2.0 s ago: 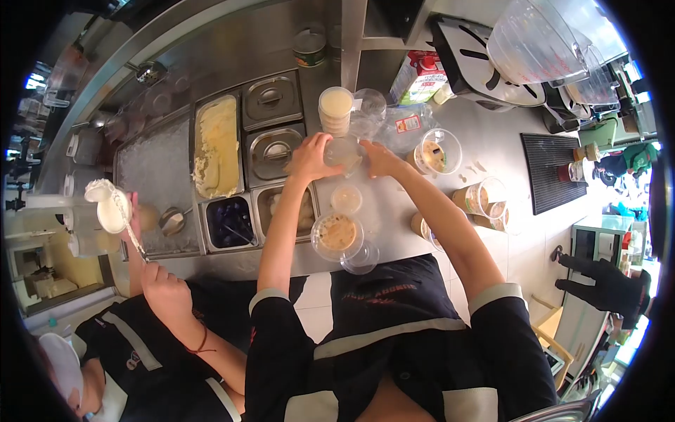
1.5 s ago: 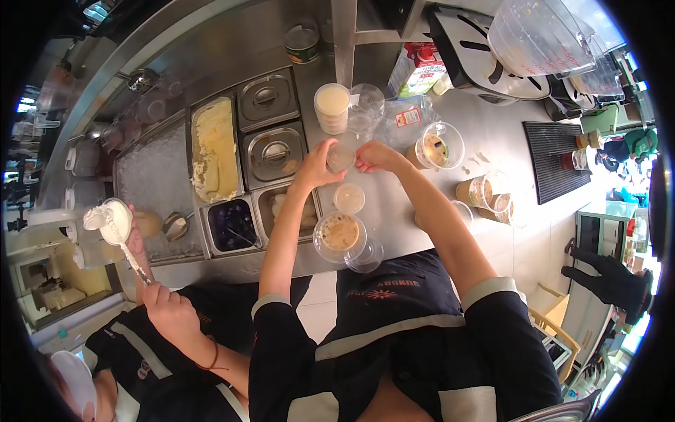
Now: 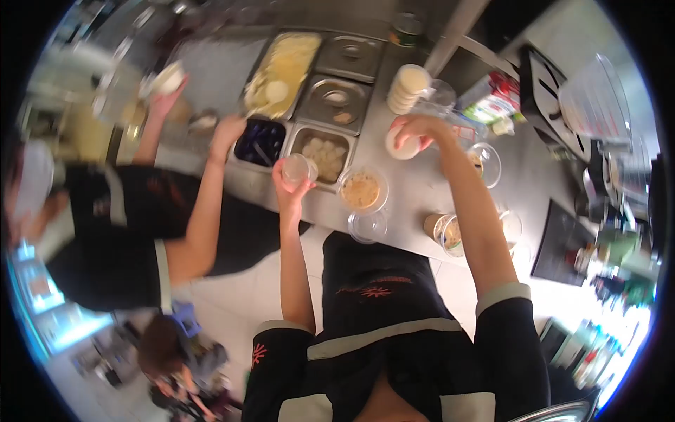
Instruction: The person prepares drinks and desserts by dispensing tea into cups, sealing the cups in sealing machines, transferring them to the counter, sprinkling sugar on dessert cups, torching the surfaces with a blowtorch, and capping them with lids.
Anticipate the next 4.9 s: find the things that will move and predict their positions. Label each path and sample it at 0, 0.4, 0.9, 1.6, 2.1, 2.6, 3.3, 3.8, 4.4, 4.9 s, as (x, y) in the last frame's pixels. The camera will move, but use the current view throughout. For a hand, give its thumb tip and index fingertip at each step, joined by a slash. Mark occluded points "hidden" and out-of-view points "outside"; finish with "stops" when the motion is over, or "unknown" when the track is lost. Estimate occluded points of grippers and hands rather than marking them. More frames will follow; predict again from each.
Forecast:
small translucent plastic cup: (402, 142) (369, 283) (257, 399) hidden hidden hidden hidden hidden hidden hidden
small translucent plastic cup: (296, 171) (276, 320) (246, 401) hidden hidden hidden hidden hidden hidden hidden
clear cup of milk tea: (501, 253) (501, 253) (501, 253) (501, 253) (501, 253) (507, 262) (542, 295) (609, 304) hidden hidden
milk tea cup with green lettered seal: hidden hidden hidden hidden (649, 251) (649, 251) (649, 251) (649, 251) hidden (621, 290)
left hand: (308, 179)/(286, 160) (279, 326)/(264, 322) (246, 401)/(241, 408) (230, 409)/(229, 414) (283, 366)/(276, 356) (429, 336)/(422, 318) (610, 274)/(618, 264) unknown
right hand: (399, 149)/(393, 129) (381, 306)/(348, 257) (262, 402)/(255, 399) (256, 403)/(249, 399) (352, 358)/(360, 352) (501, 309)/(521, 298) (551, 313)/(552, 312) (611, 318)/(612, 320) unknown

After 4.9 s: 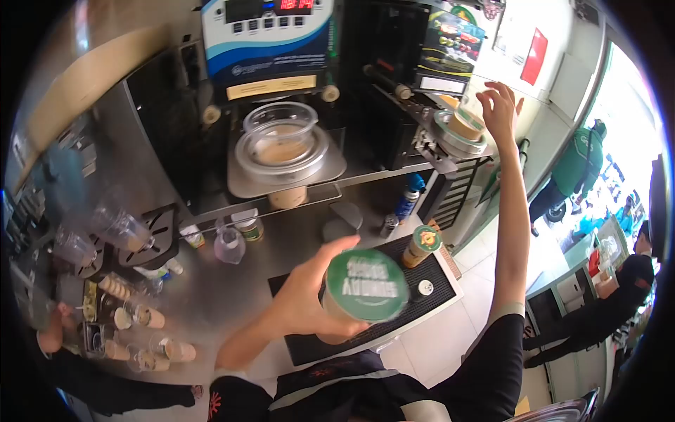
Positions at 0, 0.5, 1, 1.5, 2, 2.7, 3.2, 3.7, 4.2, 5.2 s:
clear cup of milk tea: (467, 119) (423, 155) (423, 155) (423, 155) (423, 155) hidden hidden hidden hidden hidden
milk tea cup with green lettered seal: (360, 295) (312, 308) (311, 308) (311, 308) (311, 308) (311, 308) (311, 308) (312, 304) (315, 300) (279, 238)
clear cup of milk tea: (283, 154) (283, 154) (284, 154) (174, 147) (225, 325) (239, 328) stops
left hand: (363, 327)/(357, 236) (306, 323)/(306, 285) (299, 138)/(258, 96) (128, 112)/(116, 31) (240, 341)/(206, 307) (251, 336)/(222, 318) (255, 334)/(227, 319) (320, 320)/(303, 285) (318, 319)/(314, 281) (321, 250)/(312, 225)
right hand: (480, 95)/(482, 97) (443, 92)/(443, 83) (310, 64)/(305, 52) (273, 52)/(277, 40) (274, 25)/outside (281, 22)/outside (292, 26)/outside (303, 8)/outside (262, 26)/outside (268, 15)/outside

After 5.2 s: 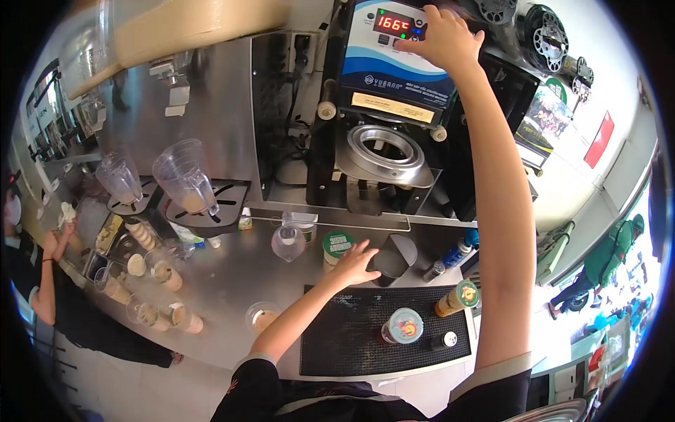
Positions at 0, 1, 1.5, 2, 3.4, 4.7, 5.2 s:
left hand: (376, 275)/(375, 249) (304, 143)/(305, 141) (303, 145)/(306, 143) (305, 146)/(307, 144) (300, 143)/(290, 123) (300, 126)/(303, 105) (301, 312)/(295, 291)
right hand: (407, 39)/(433, 9) (401, 47)/(431, 12) (402, 47)/(431, 11) (402, 47)/(430, 11) (400, 46)/(436, 12) (393, 47)/(433, 13) (395, 50)/(425, 15)

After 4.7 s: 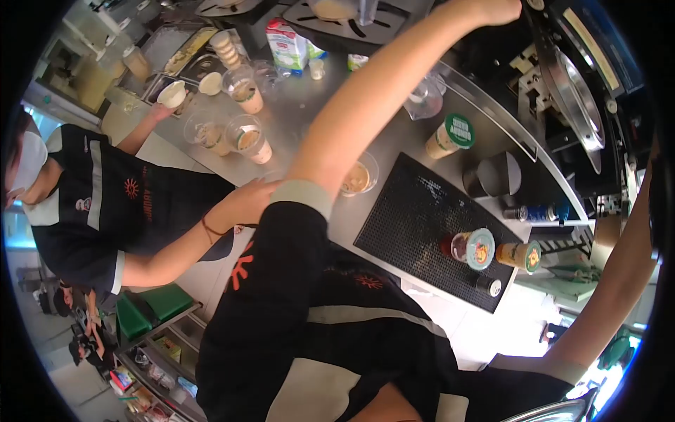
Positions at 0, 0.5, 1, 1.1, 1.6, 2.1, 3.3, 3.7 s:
clear cup of milk tea: (356, 176) (356, 176) (368, 181) (384, 178) (602, 89) (606, 60) (553, 97) (553, 97)
left hand: outside (424, 183)/(425, 155) (364, 199)/(387, 158) (383, 197)/(407, 152) unknown

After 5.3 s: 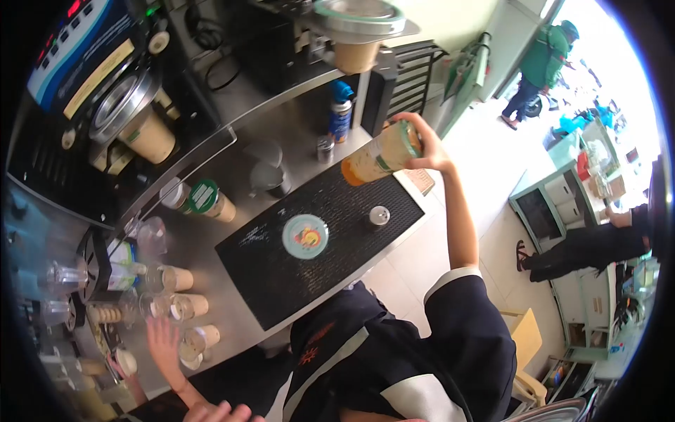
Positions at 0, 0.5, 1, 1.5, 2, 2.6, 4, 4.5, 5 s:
sealed milk drink with orange bottom layer: (382, 154) (563, 307) (530, 231) (375, 160) (368, 155) (368, 155) (576, 224) (592, 237) (606, 191)
dark tea cup with light blue seal: (306, 236) (306, 236) (306, 236) (306, 236) (373, 248) (413, 228) (578, 185) (600, 202) (603, 209)
left hand: outside/(251, 410) (304, 285)/(336, 275) (417, 373)/(417, 361) (513, 335)/(517, 331) (461, 323)/(471, 315) (439, 261)/(386, 230) (578, 200)/(576, 185) (598, 208)/(598, 197) (581, 194)/(580, 197)
right hand: (407, 164)/(397, 120) (598, 299)/(609, 275) (547, 239)/(541, 198) (380, 162)/(359, 139) (394, 248)/(349, 218) (448, 220)/(393, 187) (572, 227)/(579, 218) (589, 235)/(595, 235) (604, 191)/(609, 190)

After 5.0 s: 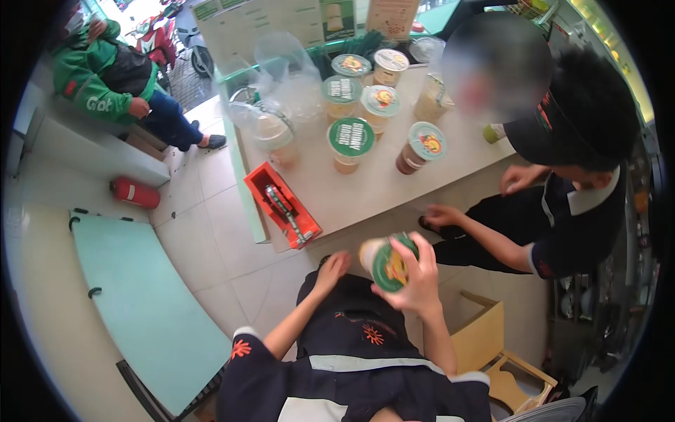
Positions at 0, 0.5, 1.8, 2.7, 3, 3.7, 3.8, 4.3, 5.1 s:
sealed milk drink with orange bottom layer: (388, 261) (304, 197) hidden hidden hidden hidden hidden hidden hidden
left hand: (342, 257)/(347, 253) (305, 365)/(306, 361) outside outside outside outside outside outside outside
right hand: (379, 287)/(394, 244) (301, 212)/(286, 174) outside outside outside outside stops

